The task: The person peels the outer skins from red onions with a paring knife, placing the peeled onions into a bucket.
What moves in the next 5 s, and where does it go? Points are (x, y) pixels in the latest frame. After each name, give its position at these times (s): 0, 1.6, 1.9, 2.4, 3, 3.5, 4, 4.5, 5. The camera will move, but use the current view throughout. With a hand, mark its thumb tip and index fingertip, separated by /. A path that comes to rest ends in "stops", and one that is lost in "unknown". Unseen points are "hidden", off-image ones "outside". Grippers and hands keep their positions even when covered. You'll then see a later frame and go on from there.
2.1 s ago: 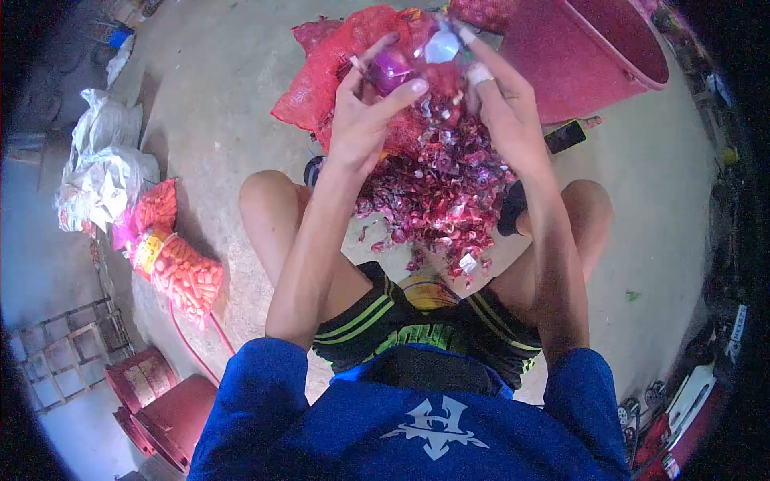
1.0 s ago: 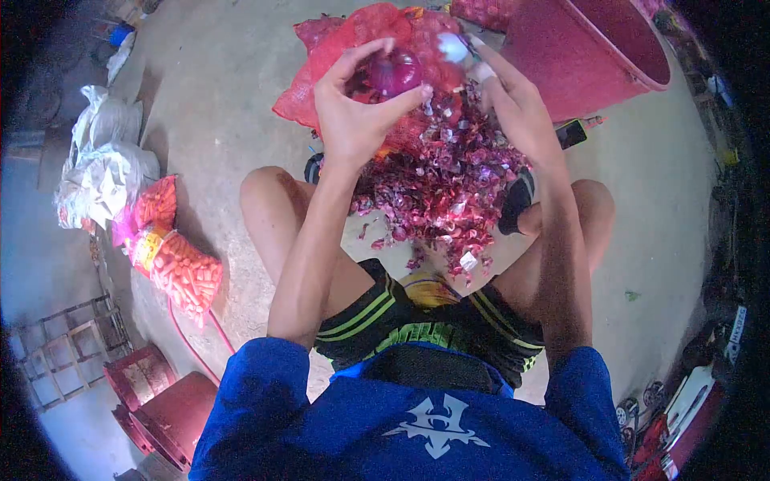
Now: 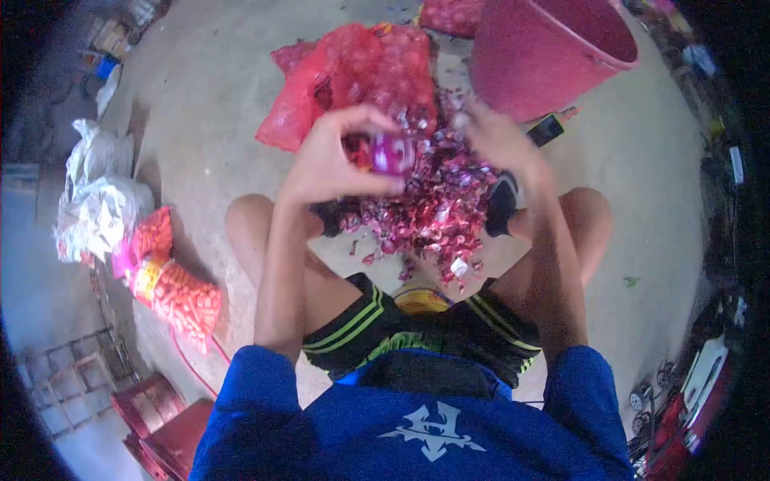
red onion: hidden hidden hidden hidden hidden hidden hidden (340, 91) (403, 132)
green-handled knife: (467, 118) (465, 157) (465, 154) (470, 154) (467, 98) (496, 79) (499, 75) (426, 82) (438, 103)
left hand: (398, 183)/(396, 135) (442, 171)/(444, 137) (444, 168)/(444, 137) (445, 167)/(443, 136) (319, 119)/(322, 108) (355, 64)/(360, 53) (353, 66)/(352, 52) (362, 114)/(340, 65) (404, 153)/(412, 111)
right hand: (462, 126)/(465, 110) (656, 317)/(666, 300) (555, 257)/(565, 226) (582, 206)/(574, 184) (475, 111)/(474, 92) (498, 82)/(500, 76) (507, 82)/(506, 74) (435, 97)/(429, 77) (444, 113)/(445, 90)

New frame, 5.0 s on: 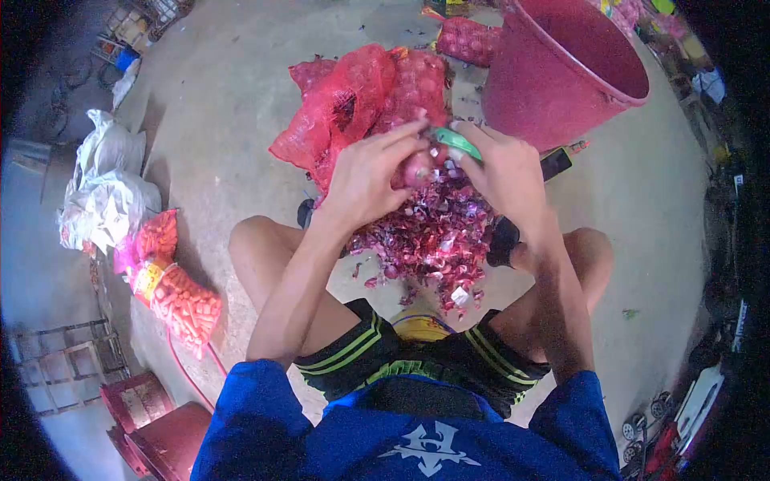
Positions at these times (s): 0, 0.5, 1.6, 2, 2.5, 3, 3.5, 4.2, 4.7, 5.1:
red onion: (416, 167) (396, 105) (399, 110) (393, 111) (397, 125) (393, 126) (390, 127) (389, 112) (381, 98) (368, 93)
green-handled knife: (452, 141) (460, 122) (442, 135) (435, 133) (444, 136) (438, 135) (426, 131) (445, 126) (457, 113) (482, 106)
left hand: (415, 188)/(426, 147) (392, 115)/(393, 92) (413, 137)/(381, 85) (401, 132)/(374, 88) (391, 131)/(391, 106) (393, 138)/(390, 103) (393, 136)/(397, 110) (382, 134)/(380, 92) (361, 111)/(382, 80) (358, 111)/(365, 75)
right hand: (458, 152)/(461, 128) (470, 141)/(468, 116) (445, 148)/(443, 129) (439, 148)/(435, 125) (443, 146)/(440, 124) (445, 147)/(426, 103) (442, 145)/(416, 100) (451, 115)/(431, 88) (465, 94)/(438, 80) (494, 84)/(468, 69)

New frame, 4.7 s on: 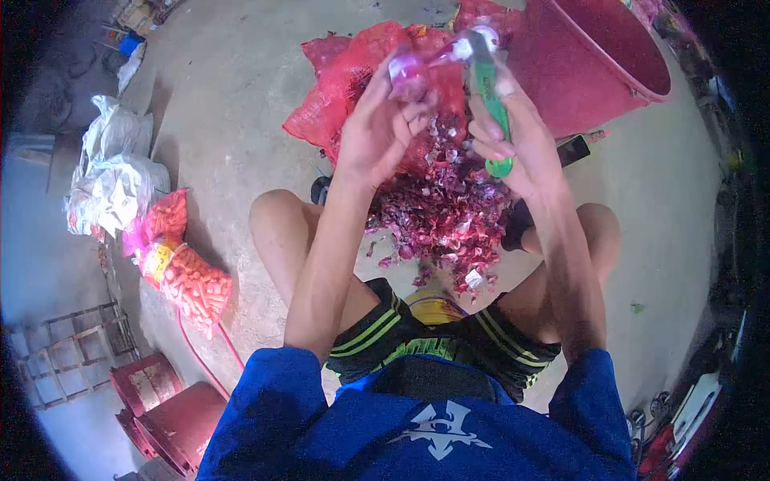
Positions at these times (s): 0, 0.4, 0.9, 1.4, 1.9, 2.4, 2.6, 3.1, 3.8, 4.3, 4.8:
red onion: (409, 76) (396, 70) (397, 74) (412, 80) (420, 94) (417, 97) (417, 89) (423, 99) (434, 104) (425, 103) (428, 105)
green-handled knife: (490, 96) (515, 90) (453, 110) (450, 97) (459, 112) (460, 114) (462, 108) (473, 87) (496, 87) (473, 119) (473, 102)
left hand: (390, 88)/(409, 58) (387, 88)/(392, 51) (400, 99)/(384, 54) (411, 103)/(400, 56) (404, 98)/(419, 74) (410, 103)/(418, 76) (416, 97)/(414, 66) (434, 130)/(415, 69) (450, 142)/(435, 77) (440, 137)/(420, 76) (440, 138)/(424, 76)
right hand: (500, 77)/(470, 61) (528, 69)/(501, 51) (454, 124)/(449, 101) (456, 114)/(455, 103) (468, 127)/(455, 75) (465, 124)/(444, 83) (458, 112)/(442, 77) (484, 96)/(474, 69) (488, 103)/(493, 55) (470, 132)/(455, 87) (476, 118)/(458, 84)

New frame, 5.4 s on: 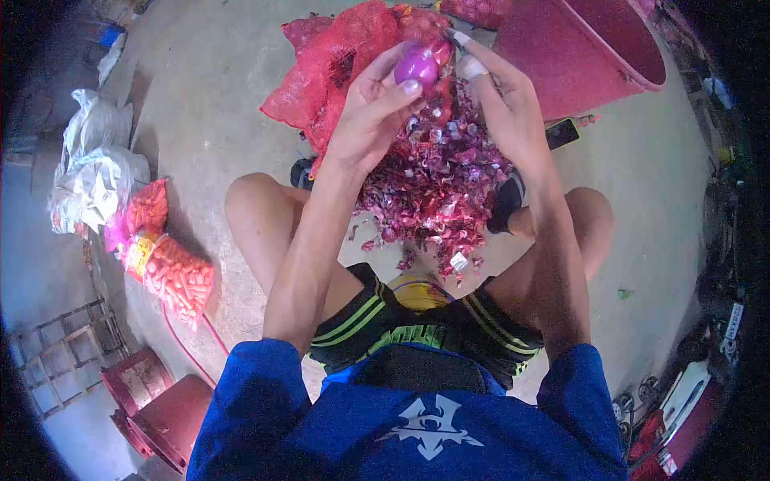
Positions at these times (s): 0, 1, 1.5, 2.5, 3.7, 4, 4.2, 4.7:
red onion: (417, 70) (448, 89) (446, 99) (409, 71) (438, 166) (650, 44) hidden hidden
green-handled knife: (462, 58) (510, 70) (511, 75) (516, 83) (487, 123) (470, 140) (529, 130) (559, 127)
left hand: (421, 86)/(412, 44) (432, 82)/(440, 61) (431, 84)/(446, 86) (414, 90)/(402, 49) (422, 182)/(446, 124) (633, 58)/(645, 10) (540, 21)/outside (365, 71)/(363, 68)
right hand: (471, 65)/(459, 41) (472, 79)/(471, 46) (473, 83)/(472, 44) (500, 88)/(506, 48) (478, 136)/(480, 117) (473, 147)/(476, 134) (522, 132)/(526, 111) (560, 156)/(561, 116)

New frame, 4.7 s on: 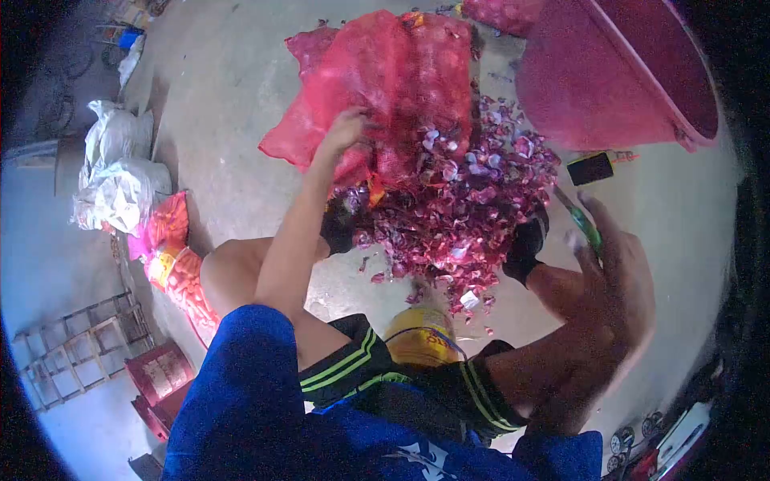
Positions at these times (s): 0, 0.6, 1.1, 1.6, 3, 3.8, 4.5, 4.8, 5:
red onion: hidden hidden hidden (302, 152) (349, 185) (367, 207) (359, 191) (365, 175) (345, 210)
green-handled knife: (581, 220) (571, 206) (554, 202) (519, 213) (407, 233) (422, 229) (433, 217) (470, 209) (512, 182)
open red mesh onion sack: (339, 99) (335, 104) (345, 89) (308, 117) stops
left hand: (362, 109)/(362, 101) (361, 69)/(360, 67) (368, 102)/(370, 90) (308, 183)/(290, 104) (368, 223)/(331, 146) (360, 238)/(353, 163) (388, 245)/(344, 131) (406, 216)/(347, 122) (367, 272)/(331, 139)
right hand: (573, 260)/(588, 205) (563, 222)/(575, 186) (550, 225)/(557, 180) (523, 233)/(526, 184) (413, 245)/(415, 179) (435, 245)/(429, 174) (428, 220)/(412, 155) (464, 184)/(452, 118) (521, 155)/(509, 100)

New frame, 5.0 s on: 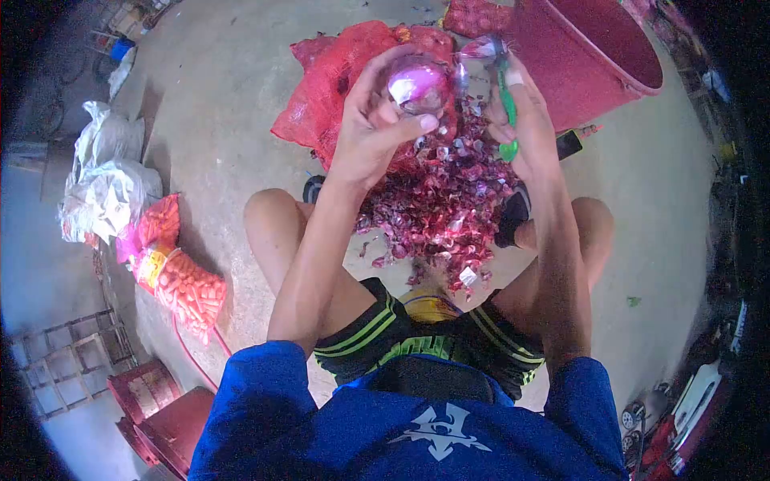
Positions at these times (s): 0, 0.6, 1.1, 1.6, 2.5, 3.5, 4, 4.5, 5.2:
red onion: (417, 85) (414, 86) (401, 85) (391, 78) (402, 89) (430, 118) (441, 121) (454, 114) (466, 122)
green-handled knife: (507, 99) (500, 92) (468, 116) (450, 111) (455, 104) (502, 93) (505, 101) (523, 96) (562, 97)
left hand: (435, 122)/(407, 50) (434, 117)/(402, 55) (419, 111)/(392, 52) (400, 94)/(373, 52) (400, 96)/(393, 67) (442, 137)/(430, 83) (450, 155)/(442, 82) (468, 136)/(454, 90) (475, 142)/(465, 90)
right hand: (510, 74)/(497, 52) (453, 100)/(470, 79) (470, 125)/(479, 107) (453, 128)/(449, 98) (466, 116)/(456, 83) (464, 112)/(473, 64) (485, 96)/(479, 80) (485, 93)/(496, 76) (533, 77)/(541, 58)

